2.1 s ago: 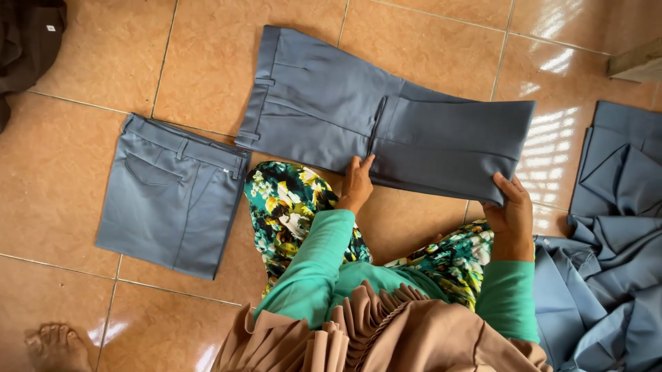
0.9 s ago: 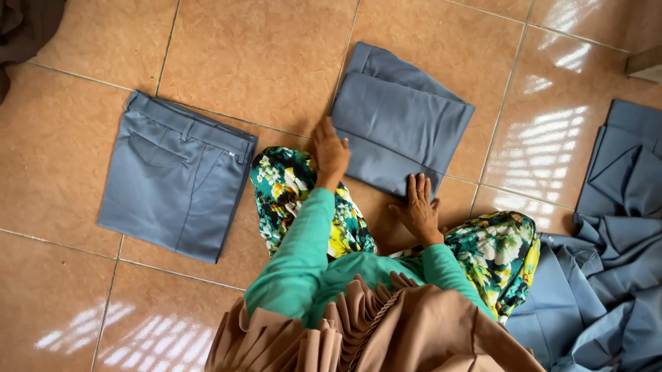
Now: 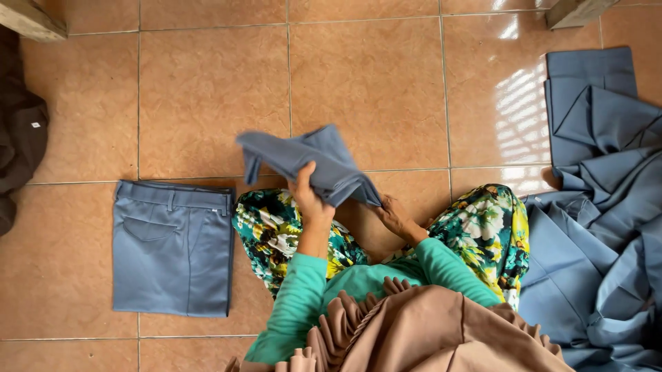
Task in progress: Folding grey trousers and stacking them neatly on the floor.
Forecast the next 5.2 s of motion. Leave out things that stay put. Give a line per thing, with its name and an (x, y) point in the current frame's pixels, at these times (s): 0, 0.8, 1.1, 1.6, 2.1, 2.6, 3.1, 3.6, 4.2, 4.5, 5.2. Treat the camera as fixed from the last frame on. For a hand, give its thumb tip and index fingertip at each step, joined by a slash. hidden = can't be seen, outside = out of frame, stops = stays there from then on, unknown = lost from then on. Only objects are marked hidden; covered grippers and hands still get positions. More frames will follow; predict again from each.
grey trousers: (308, 165) (369, 131) (367, 135) (278, 145) (151, 255) (165, 256) (163, 245) stops
left hand: (313, 162)/(299, 156) (367, 175)/(353, 185) (366, 174)/(351, 176) (243, 186)/(234, 176) (177, 308)/(161, 309) (190, 316)/(176, 324) (184, 262)/(149, 263) (211, 218)/(180, 212) (305, 177)/(287, 158) (385, 182)/(379, 157) (546, 296)/(575, 287)
right hand: (370, 207)/(371, 206) (387, 189)/(382, 187) (429, 146)/(428, 156) (338, 85)/(337, 84) (194, 211)/(203, 200) (218, 212)/(219, 198) (195, 231)/(179, 217) (223, 197)/(210, 175) (335, 173)/(340, 149) (405, 176)/(419, 156) (621, 347)/outside

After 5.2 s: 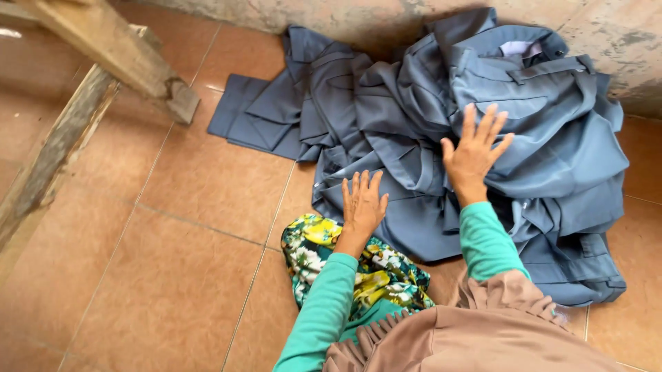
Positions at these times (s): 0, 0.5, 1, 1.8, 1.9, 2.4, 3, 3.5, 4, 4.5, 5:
grey trousers: (538, 119) (497, 102) (452, 144) (428, 150) (427, 152) (408, 150) (279, 129) (270, 210) (235, 292) (205, 363) outside
left hand: (386, 197)/(378, 172) (377, 152)/(352, 138) (290, 192)/(273, 176) (302, 147)/(312, 135) (301, 150)/(308, 128) (262, 156)/(264, 148) (157, 192)/(158, 181) (222, 351)/(222, 339) outside outside outside
right hand: (444, 144)/(469, 107) (377, 157)/(372, 161) (346, 152)/(340, 143) (326, 153)/(327, 152) (327, 157)/(327, 154) (382, 162)/(386, 150) (332, 67)/(333, 64) (301, 214)/(303, 214) (265, 321)/(268, 319) outside (281, 286)/(281, 284)

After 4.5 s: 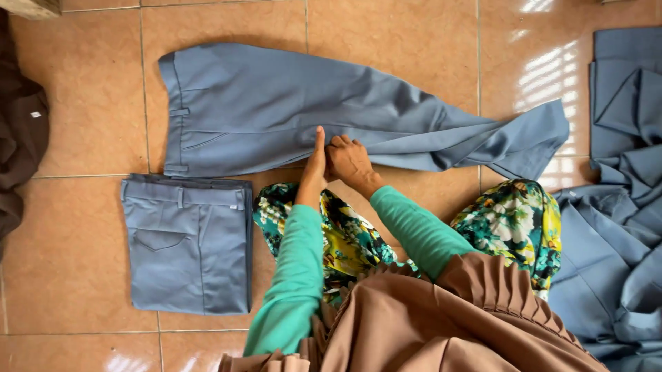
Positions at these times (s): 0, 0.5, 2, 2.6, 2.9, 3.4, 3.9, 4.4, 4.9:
grey trousers: (357, 116) (332, 110) (326, 116) (414, 122) (371, 117) (348, 115) (368, 117) (420, 126) (399, 124)
left hand: (325, 119)/(331, 144) (267, 116)/(290, 120) (339, 154)/(330, 134) (438, 186)/(443, 172) (401, 143)/(407, 141) (349, 149)/(338, 136) (364, 170)/(364, 146) (375, 147)/(379, 140) (336, 157)/(326, 148)
right hand: (329, 154)/(331, 155) (431, 163)/(433, 163) (457, 148)/(474, 147) outside (472, 117)/(495, 78) (467, 152)/(488, 137) (504, 144)/(509, 137) (431, 132)/(452, 101) (412, 196)/(425, 164)

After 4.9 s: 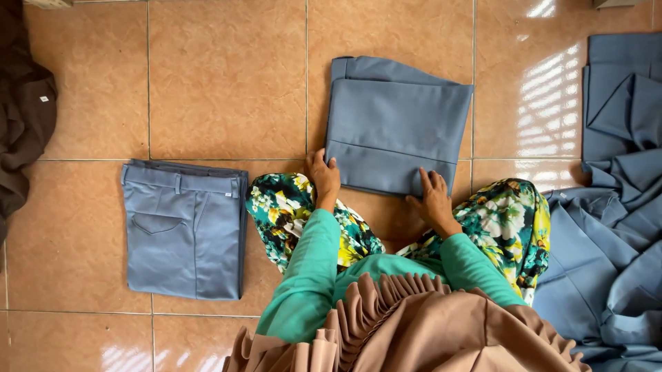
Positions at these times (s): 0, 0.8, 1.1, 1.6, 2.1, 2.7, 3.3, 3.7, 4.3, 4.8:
grey trousers: (397, 128) (369, 139) (343, 115) (403, 132) (395, 143) (301, 139) (175, 235) stops
left hand: (334, 159)/(325, 149) (335, 172)/(329, 163) (402, 130)/(377, 94) (387, 194)/(374, 208) (379, 190)/(360, 183) (256, 198)/(248, 179) (191, 297)/(181, 304) (193, 300)/(174, 311) (211, 231)/(186, 225) (223, 200)/(201, 191)
right hand: (408, 199)/(421, 168) (407, 199)/(407, 169) (396, 186)/(388, 187) (410, 195)/(405, 195) (456, 165)/(453, 168) (360, 83)/(361, 66) (223, 191)/(221, 176) (224, 195)/(219, 182) (221, 219)/(201, 205) (233, 195)/(215, 176)

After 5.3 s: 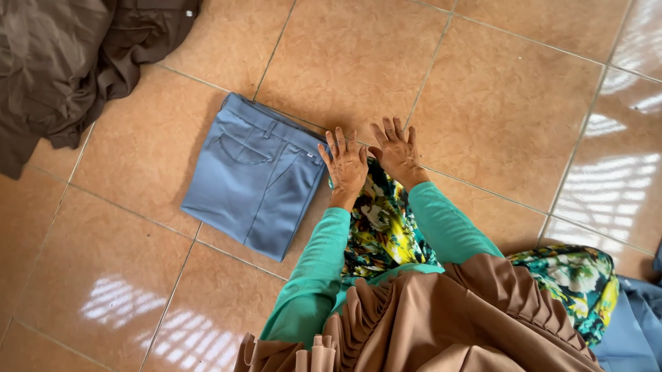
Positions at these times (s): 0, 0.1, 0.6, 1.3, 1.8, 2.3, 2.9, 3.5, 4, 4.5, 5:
grey trousers: hidden hidden hidden outside outside outside outside outside outside outside (574, 180)
left hand: (364, 146)/(352, 131) (380, 142)/(369, 127) (461, 158)/(455, 138) (612, 297)/(643, 290) outside (637, 333)/(659, 320) (658, 340)/outside outside (613, 264)/(622, 235) (570, 101)/(585, 70) (409, 103)/(392, 88)
right hand: (370, 150)/(373, 125) (387, 147)/(392, 121) (465, 165)/(480, 144) (622, 302)/(651, 303) outside outside outside outside (583, 291)/(606, 281) (602, 286)/(609, 267) (539, 195)/(540, 188)

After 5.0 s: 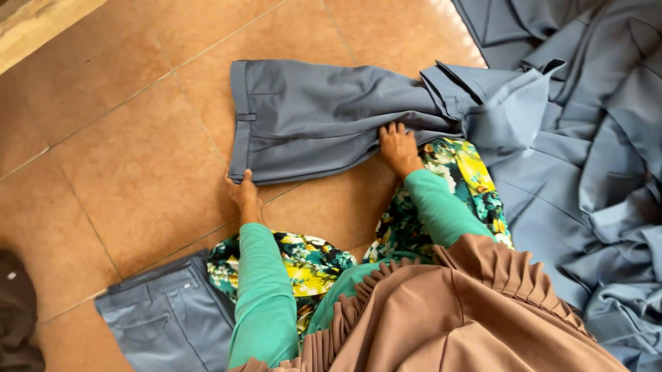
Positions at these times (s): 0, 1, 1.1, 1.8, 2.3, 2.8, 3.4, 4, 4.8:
grey trousers: (383, 117) (252, 174) (248, 177) (219, 170) (246, 177) (258, 177) (243, 190) (258, 177) (262, 175)
left hand: (248, 165)/(228, 167) (287, 185)/(299, 187) (266, 188)/(283, 191) (132, 215)/(147, 197) (194, 234)/(186, 228) (303, 210)/(294, 196) (275, 200)/(301, 197) (261, 202)/(263, 206) (283, 215)/(250, 218)
right hand: (386, 138)/(384, 131) (325, 183)/(324, 182) (338, 167)/(338, 164) (343, 126)/(343, 129) (373, 158)/(387, 146) (390, 158)/(397, 150) (347, 115)/(346, 92) (392, 148)/(396, 137) (403, 123)/(416, 113)

